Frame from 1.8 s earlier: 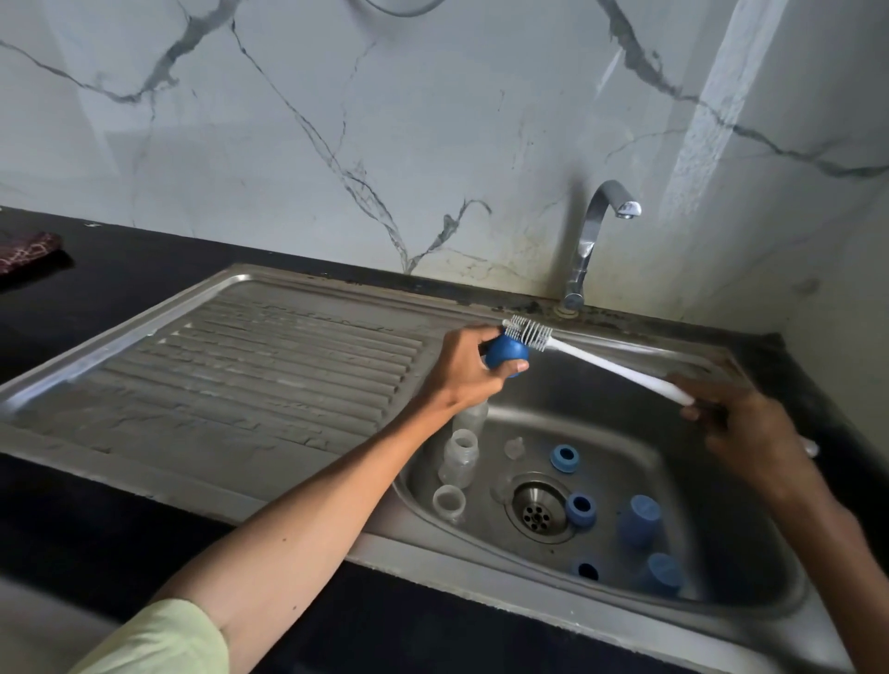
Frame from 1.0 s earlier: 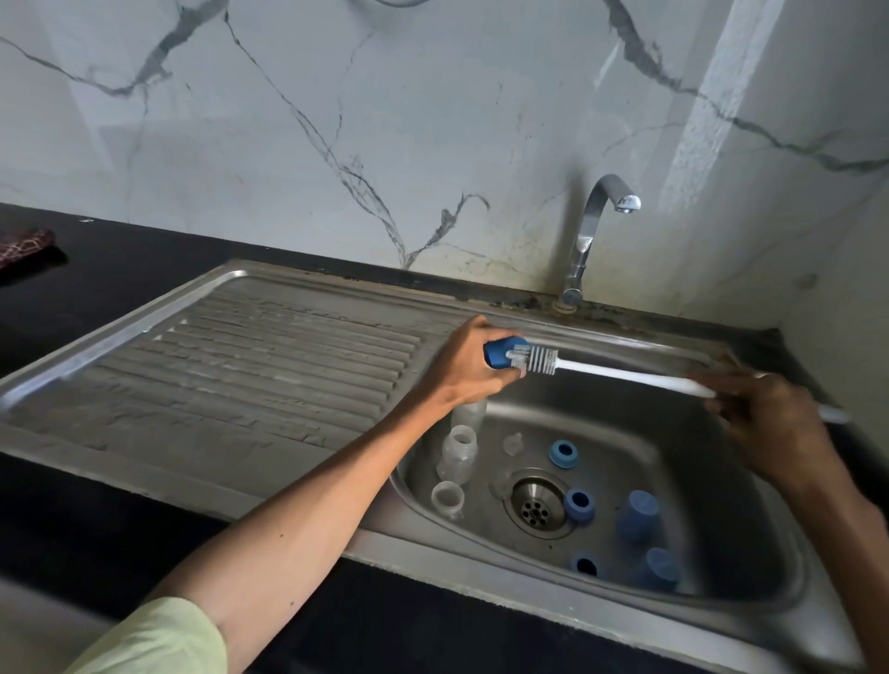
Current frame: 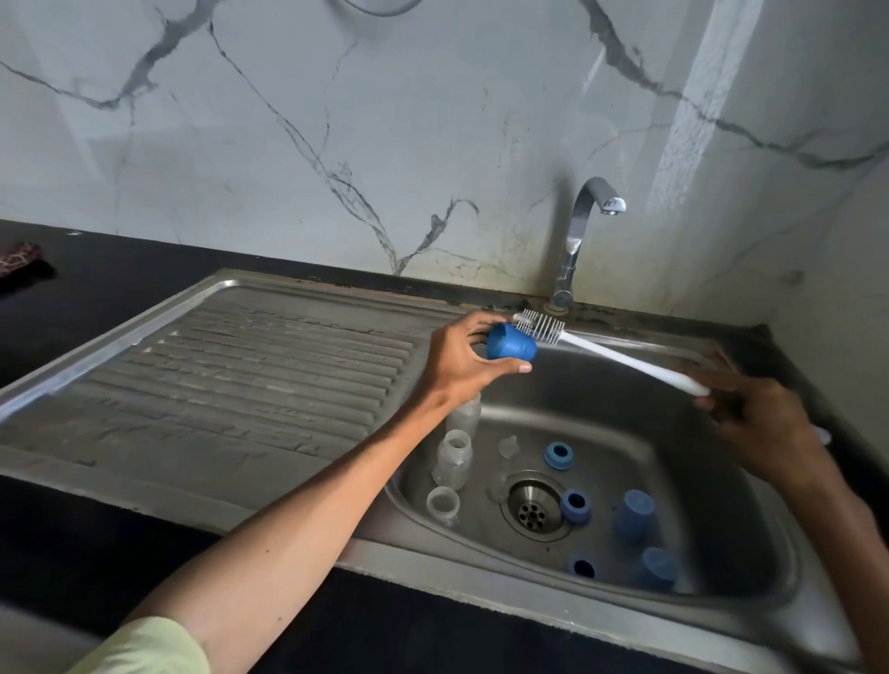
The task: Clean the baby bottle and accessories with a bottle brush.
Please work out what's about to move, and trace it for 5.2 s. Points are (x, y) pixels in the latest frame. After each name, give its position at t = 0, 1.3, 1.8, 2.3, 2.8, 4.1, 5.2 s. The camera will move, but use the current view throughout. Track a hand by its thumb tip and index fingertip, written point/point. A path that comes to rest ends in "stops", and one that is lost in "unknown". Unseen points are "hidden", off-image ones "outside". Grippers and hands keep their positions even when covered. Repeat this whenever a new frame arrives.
white bottle brush: (664, 374) (650, 387) (634, 376) (625, 379) (650, 374) (662, 382) (608, 398)
blue dome-shaped bottle cap: (510, 345) (491, 322) (485, 318) (508, 330) (507, 324) (624, 459) (619, 463)
left hand: (527, 370)/(504, 325) (479, 310)/(482, 319) (492, 320)/(501, 322) (507, 341)/(515, 334) (509, 345)/(503, 323) (618, 474)/(613, 455) (473, 431)/(476, 413)
right hand: (708, 413)/(691, 375) (694, 422)/(673, 381) (666, 410)/(657, 373) (656, 411)/(644, 375) (686, 412)/(674, 381) (709, 417)/(689, 385) (650, 427)/(638, 404)

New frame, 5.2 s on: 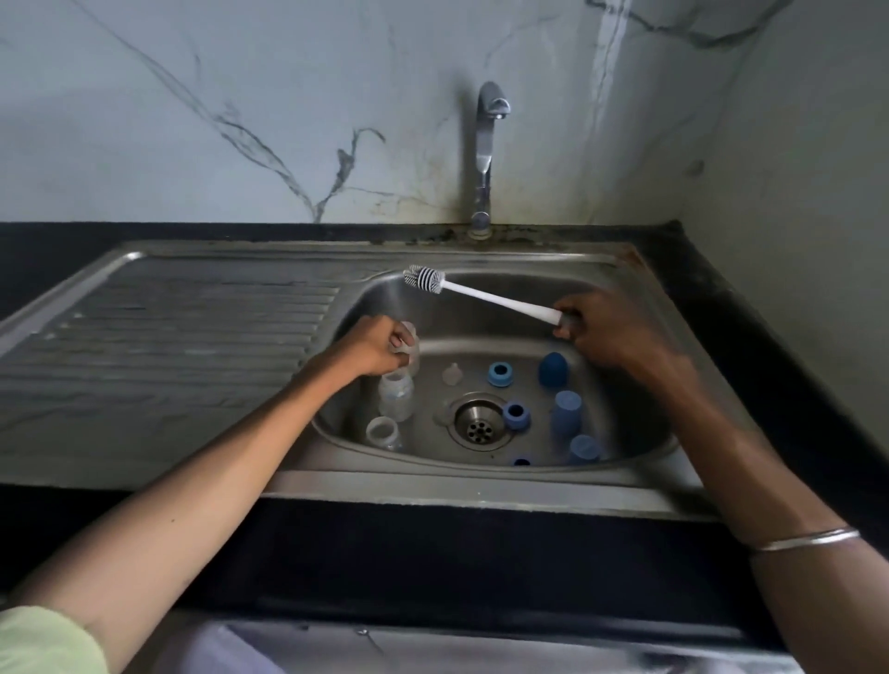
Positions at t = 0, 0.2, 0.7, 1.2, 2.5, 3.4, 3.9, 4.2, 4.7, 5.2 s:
white bottle brush: (521, 307) (516, 319) (518, 326) (539, 297) (558, 300) (540, 280) stops
clear baby bottle with colorful print: (396, 393) (396, 393) (396, 393) (390, 318) (406, 305) (407, 275) (410, 268) (415, 274) (412, 273) (412, 283)
left hand: (406, 362)/(409, 345) (403, 397)/(402, 360) (398, 406)/(402, 368) (405, 335)/(396, 313) (411, 332)/(407, 289) (408, 292)/(402, 250) (407, 287)/(398, 247) (414, 294)/(405, 251) (411, 291)/(404, 253) (408, 298)/(406, 263)
right hand: (559, 328)/(550, 309) (553, 335)/(541, 316) (557, 340)/(543, 322) (579, 321)/(563, 296) (599, 318)/(576, 292) (600, 305)/(589, 273) (591, 302)/(580, 275) (586, 310)/(571, 282) (589, 314)/(574, 288) (590, 303)/(570, 271)

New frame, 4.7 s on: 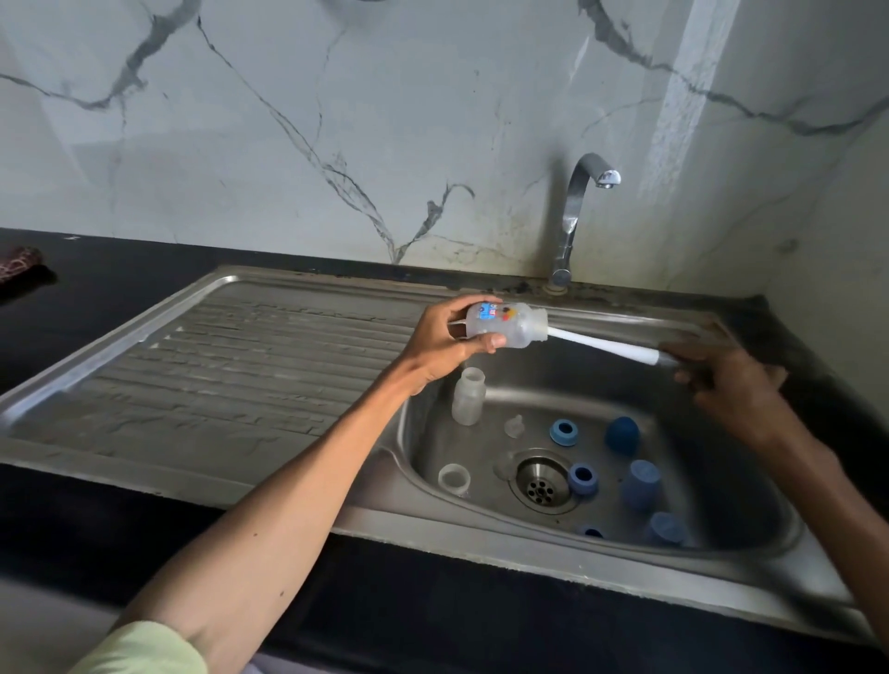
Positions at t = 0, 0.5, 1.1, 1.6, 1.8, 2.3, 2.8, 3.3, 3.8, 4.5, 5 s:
white bottle brush: (625, 350) (634, 350) (625, 356) (644, 358) (651, 347) (634, 341) (631, 342) (627, 373) (630, 361) (640, 350) (638, 354)
clear baby bottle with colorful print: (504, 324) (501, 333) (499, 333) (512, 334) (503, 326) (493, 317) (488, 309) (485, 326) stops
left hand: (507, 342)/(498, 304) (498, 347)/(497, 313) (497, 350)/(498, 306) (507, 350)/(507, 311) (500, 343)/(500, 303) (486, 320)/(493, 305) (478, 316)/(485, 293) (472, 345)/(482, 302) (471, 340)/(479, 299) (468, 333)/(474, 295) (470, 333)/(476, 296)
right hand: (683, 383)/(666, 355) (691, 373)/(670, 338) (691, 387)/(658, 348) (701, 383)/(669, 349) (707, 375)/(682, 345) (690, 370)/(668, 333) (689, 375)/(664, 351) (688, 405)/(658, 388) (685, 391)/(666, 369) (696, 380)/(675, 354) (683, 379)/(660, 362)

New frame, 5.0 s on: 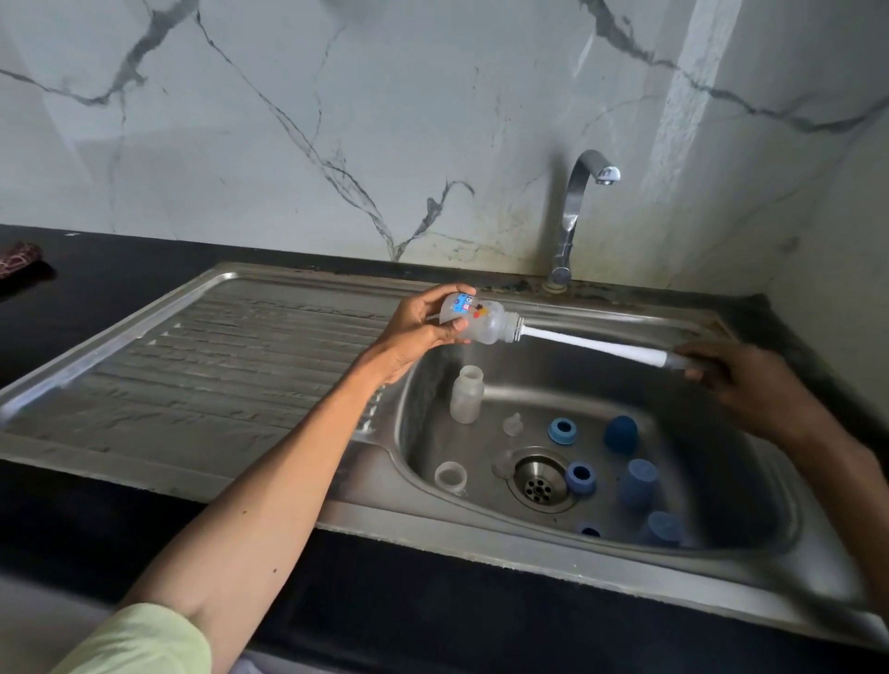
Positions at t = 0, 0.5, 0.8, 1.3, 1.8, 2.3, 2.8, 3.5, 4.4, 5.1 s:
white bottle brush: (636, 353) (638, 347) (649, 352) (661, 325) (618, 325) (602, 328) (645, 320) (622, 321) (665, 333) (659, 332)
clear baby bottle with colorful print: (479, 318) (479, 319) (482, 314) (470, 292) (473, 297) (494, 305) (469, 295) (476, 292) (528, 354) (522, 355)
left hand: (468, 330)/(474, 294) (469, 320)/(474, 298) (473, 329)/(471, 298) (468, 295)/(460, 302) (491, 311)/(479, 302) (508, 331)/(489, 330) (487, 315)/(475, 305) (493, 315)/(480, 302) (518, 388)/(520, 342) (516, 389)/(524, 340)
right hand: (681, 378)/(658, 361) (695, 376)/(682, 348) (700, 388)/(682, 368) (714, 366)/(706, 334) (673, 372)/(665, 329) (663, 374)/(645, 327) (703, 360)/(696, 323) (676, 362)/(670, 328) (727, 354)/(713, 325) (719, 358)/(703, 328)

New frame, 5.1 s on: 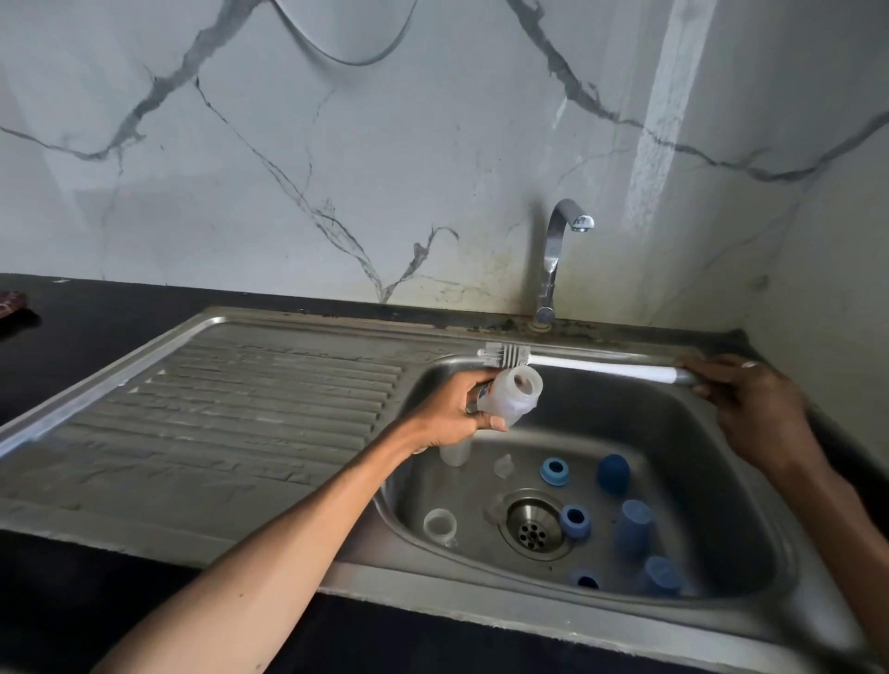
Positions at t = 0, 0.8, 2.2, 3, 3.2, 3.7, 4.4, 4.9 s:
white bottle brush: (642, 371) (629, 360) (576, 423) (580, 430) (570, 414) (584, 432) (574, 419) (575, 410)
clear baby bottle with colorful print: (508, 396) (481, 357) (444, 347) (446, 342) (469, 346) (449, 340) (457, 348) (459, 346)
left hand: (504, 431)/(510, 381) (497, 375)/(486, 367) (455, 355)/(455, 349) (453, 359)/(458, 347) (472, 363)/(479, 349) (453, 356)/(459, 344) (463, 334)/(473, 342) (459, 355)/(466, 346)
right hand: (701, 395)/(683, 366) (685, 393)/(677, 366) (618, 471)/(600, 436) (630, 482)/(605, 453) (614, 468)/(592, 443) (631, 482)/(609, 458) (616, 473)/(594, 445) (619, 459)/(600, 427)

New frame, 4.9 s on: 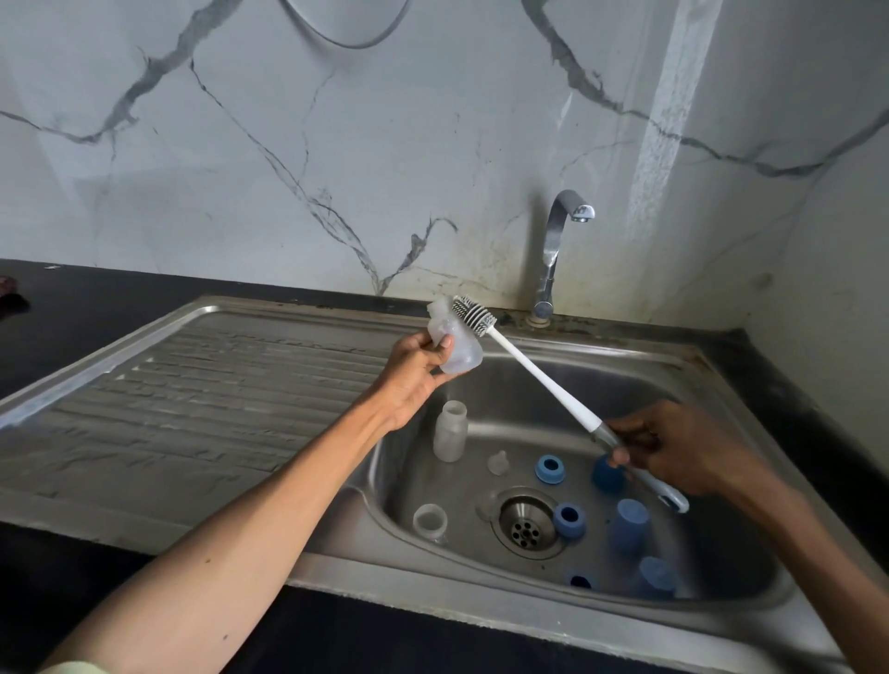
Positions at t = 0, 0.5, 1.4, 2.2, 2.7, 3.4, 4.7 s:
white bottle brush: (571, 404) (566, 408) (562, 414) (558, 410) (580, 427) (570, 428) (584, 409)
clear baby bottle with colorful print: (454, 338) (459, 338) (450, 338) (472, 345) (456, 339) (442, 337) (459, 339)
left hand: (454, 347)/(461, 338) (459, 353)/(466, 341) (457, 337)/(463, 334) (473, 344)/(476, 334) (459, 346)/(464, 328) (444, 329)/(453, 325) (461, 341)/(465, 323)
right hand: (615, 456)/(596, 423) (619, 459)/(600, 427) (607, 468)/(587, 435) (604, 469)/(579, 445) (633, 480)/(609, 462) (627, 483)/(600, 457) (637, 457)/(614, 427)

